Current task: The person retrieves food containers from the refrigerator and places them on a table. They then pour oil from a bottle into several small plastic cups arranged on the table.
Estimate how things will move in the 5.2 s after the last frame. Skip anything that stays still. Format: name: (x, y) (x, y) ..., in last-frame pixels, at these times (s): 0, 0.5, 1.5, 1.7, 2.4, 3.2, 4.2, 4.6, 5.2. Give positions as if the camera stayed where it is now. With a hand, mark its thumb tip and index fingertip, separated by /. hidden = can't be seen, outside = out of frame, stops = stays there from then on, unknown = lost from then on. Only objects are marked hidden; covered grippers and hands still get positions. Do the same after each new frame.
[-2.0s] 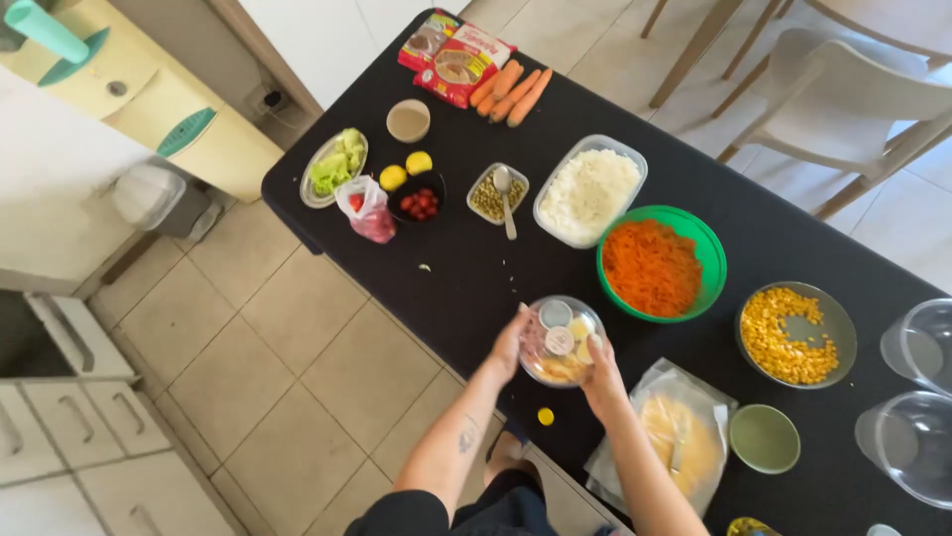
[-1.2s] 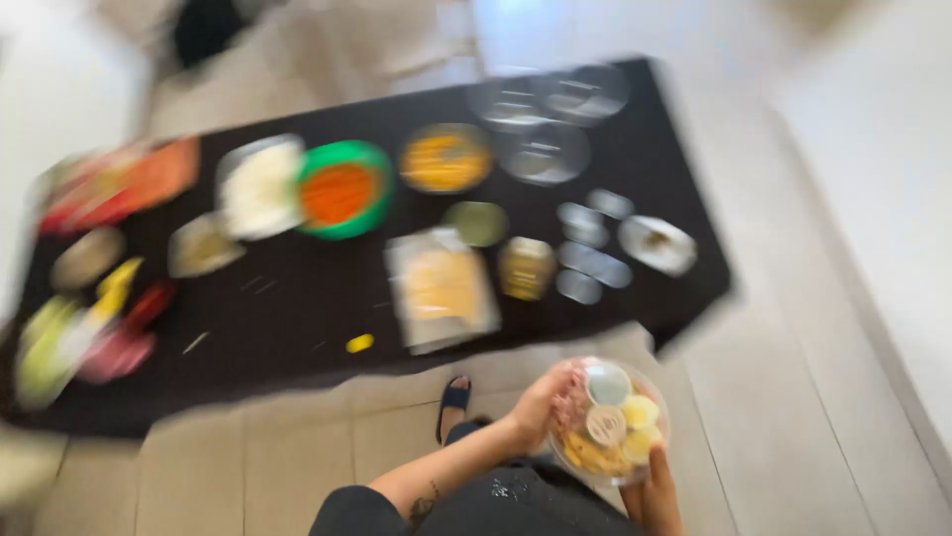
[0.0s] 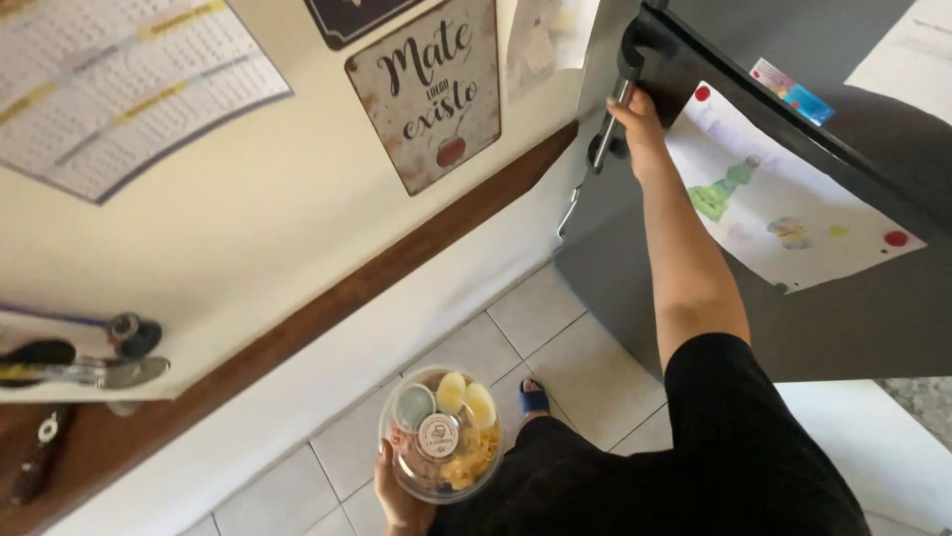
lidded salad bowl with ham, cheese and egg: (440, 435) (353, 333) (513, 322) (561, 326) (627, 335) (618, 353) (616, 344) stops
dark gray refrigerator door: (759, 246) (708, 284) (688, 425) stops
left hand: (382, 441)/(417, 407) (305, 304)/(354, 298) (507, 273)/(531, 294) (560, 282)/(574, 305) (640, 265)/(650, 295) (640, 217)/(649, 222) (645, 221)/(654, 222) (639, 213)/(644, 212) (640, 213)/(641, 213)
right hand: (608, 100)/(613, 91) (522, 234)/(546, 207) (531, 527)/(533, 534) (610, 413)/(608, 400) (635, 352)/(639, 338) (622, 366)/(629, 356) (620, 357)/(625, 346) stops

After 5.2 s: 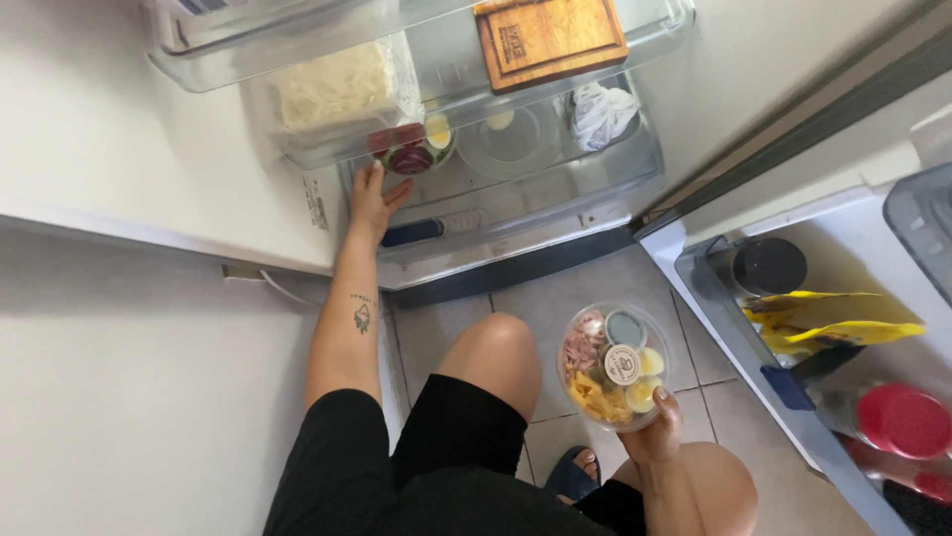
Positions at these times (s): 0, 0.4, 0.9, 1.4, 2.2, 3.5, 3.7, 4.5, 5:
salad bowl with tomatoes, egg and beet: (412, 144) (410, 145) (412, 144) (402, 175) outside hidden hidden hidden hidden
left hand: (378, 164)/(381, 161) (392, 167)/(389, 155) (398, 167)/(401, 144) (395, 210)/(406, 182) unknown
right hand: (657, 390)/(622, 345) (661, 393)/(627, 348) (665, 394)/(630, 352) (680, 403)/(637, 354) unknown

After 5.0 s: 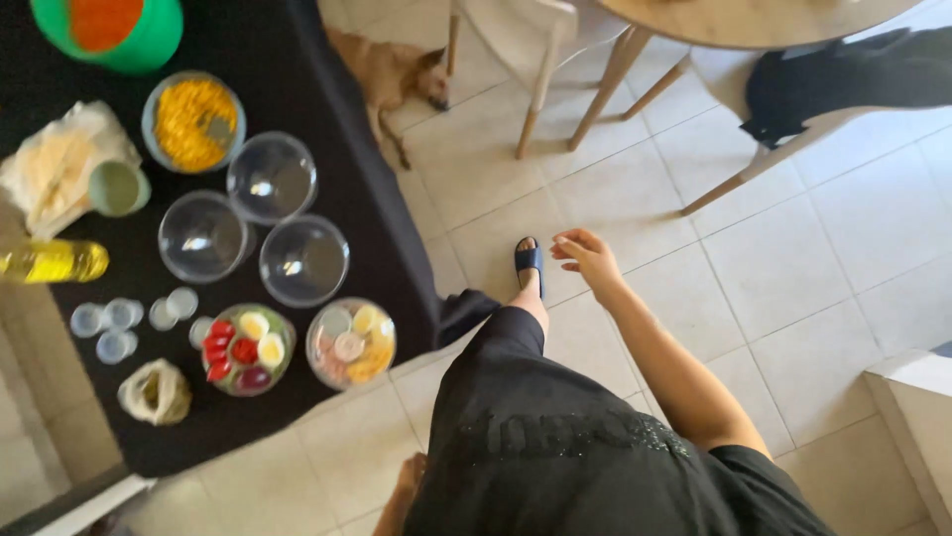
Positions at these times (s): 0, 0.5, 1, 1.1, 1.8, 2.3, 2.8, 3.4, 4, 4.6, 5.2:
clear plastic lid with round sticker: hidden outside outside outside outside (660, 246) (449, 444) (199, 410) (199, 357) stops
right hand: (560, 238)/(556, 241) outside outside outside outside (605, 206)/(618, 217) (426, 390)/(433, 402) (251, 373)/(253, 364) (254, 368)/(266, 368) (252, 365)/(264, 364) (247, 358)/(252, 342)

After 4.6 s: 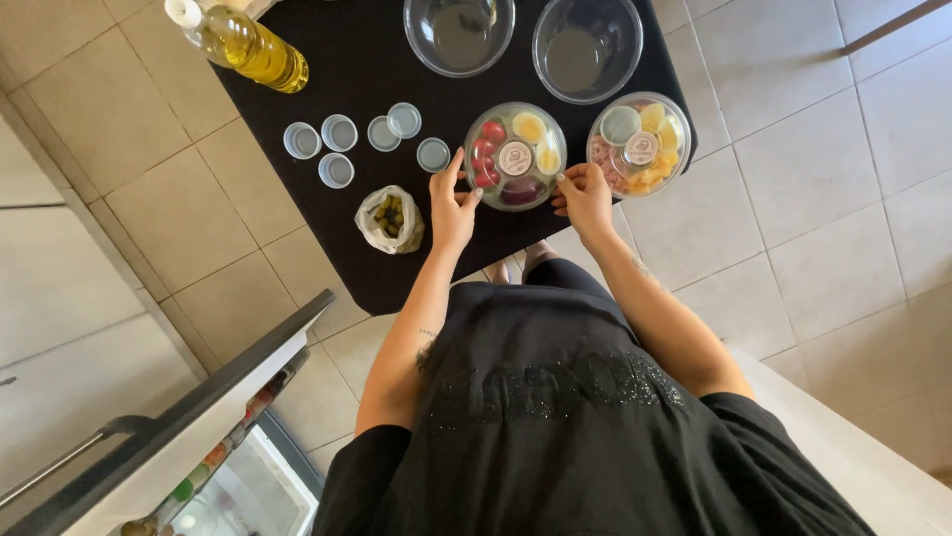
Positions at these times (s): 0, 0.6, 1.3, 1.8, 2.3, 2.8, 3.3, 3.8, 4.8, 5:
left hand: (474, 189)/(457, 150) (480, 192)/(456, 151) (509, 209)/(482, 188) (512, 208)/(483, 186) (487, 194)/(476, 180) (481, 196)/(458, 162) (479, 193)/(463, 158) (460, 164)/(459, 152) (460, 108)/(467, 120) (463, 104)/(477, 109)
right hand: (563, 175)/(568, 176) (567, 163)/(569, 146) (568, 164)/(567, 158) (561, 179)/(566, 172) (561, 172)/(566, 154) (558, 118)/(553, 110) (548, 108)/(543, 112) (545, 107)/(539, 105) (532, 91)/(539, 103) (531, 92)/(538, 105)

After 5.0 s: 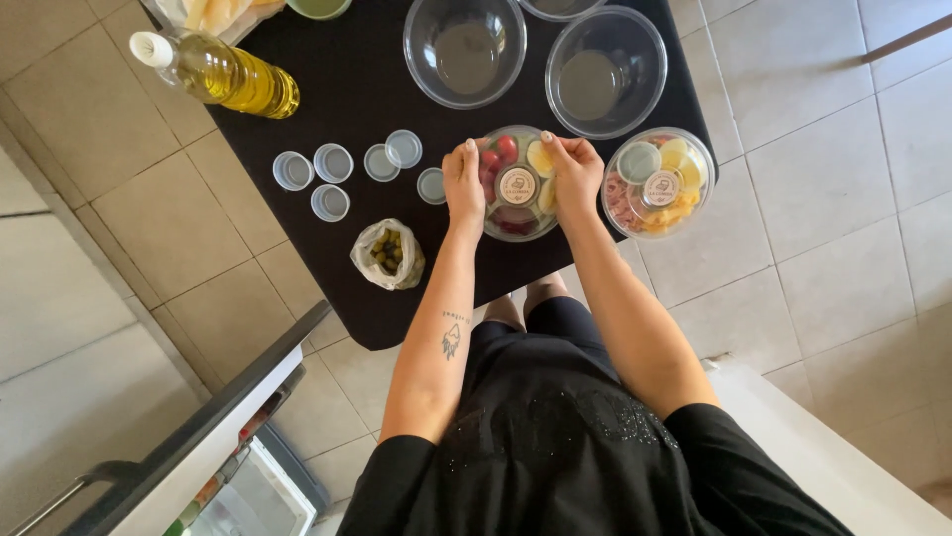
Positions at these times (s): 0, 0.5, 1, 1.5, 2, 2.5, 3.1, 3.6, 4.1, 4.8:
left hand: (471, 145)/(486, 148) (483, 135)/(491, 147) (490, 132)/(497, 133) (473, 155)/(474, 151) (462, 182)/(471, 160) (470, 202)/(474, 170) (491, 231)/(474, 172) (496, 236)/(474, 170) (508, 244)/(470, 172) (510, 242)/(466, 172)
right hand: (545, 132)/(552, 144) (546, 132)/(553, 144) (541, 130)/(554, 146) (544, 129)/(555, 144) (567, 150)/(562, 145) (574, 211)/(572, 213) (561, 228)/(573, 218) (557, 230)/(574, 218) (554, 229)/(573, 213) (575, 170)/(567, 157)

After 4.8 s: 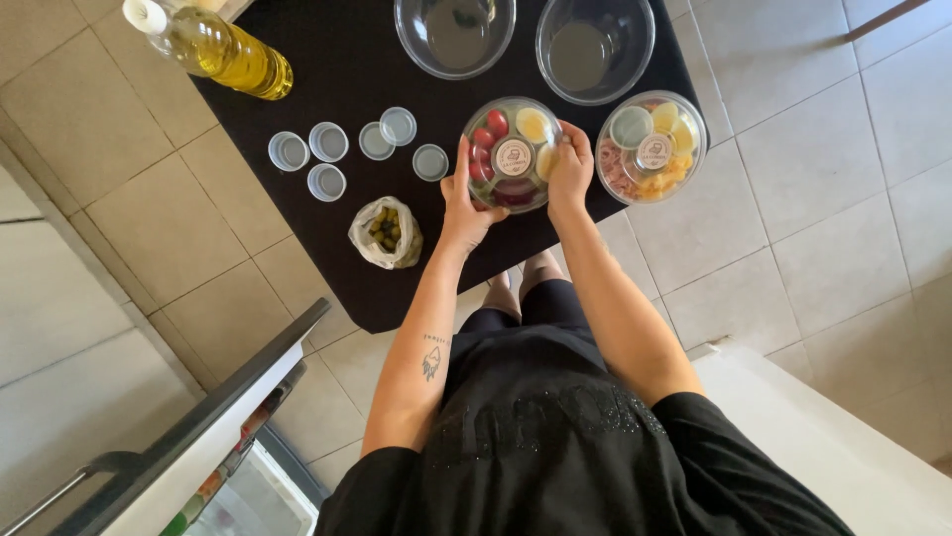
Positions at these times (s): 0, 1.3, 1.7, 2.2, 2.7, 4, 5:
left hand: (505, 208)/(458, 139) (470, 185)/(459, 154) (454, 123)/(460, 112) (465, 106)/(476, 113) (474, 98)/(482, 99) (464, 140)/(463, 132) (491, 210)/(467, 184)
right hand: (566, 134)/(557, 122) (537, 96)/(541, 105) (540, 96)/(538, 100) (521, 91)/(528, 101) (519, 91)/(527, 98) (568, 149)/(560, 133) (540, 206)/(559, 185)

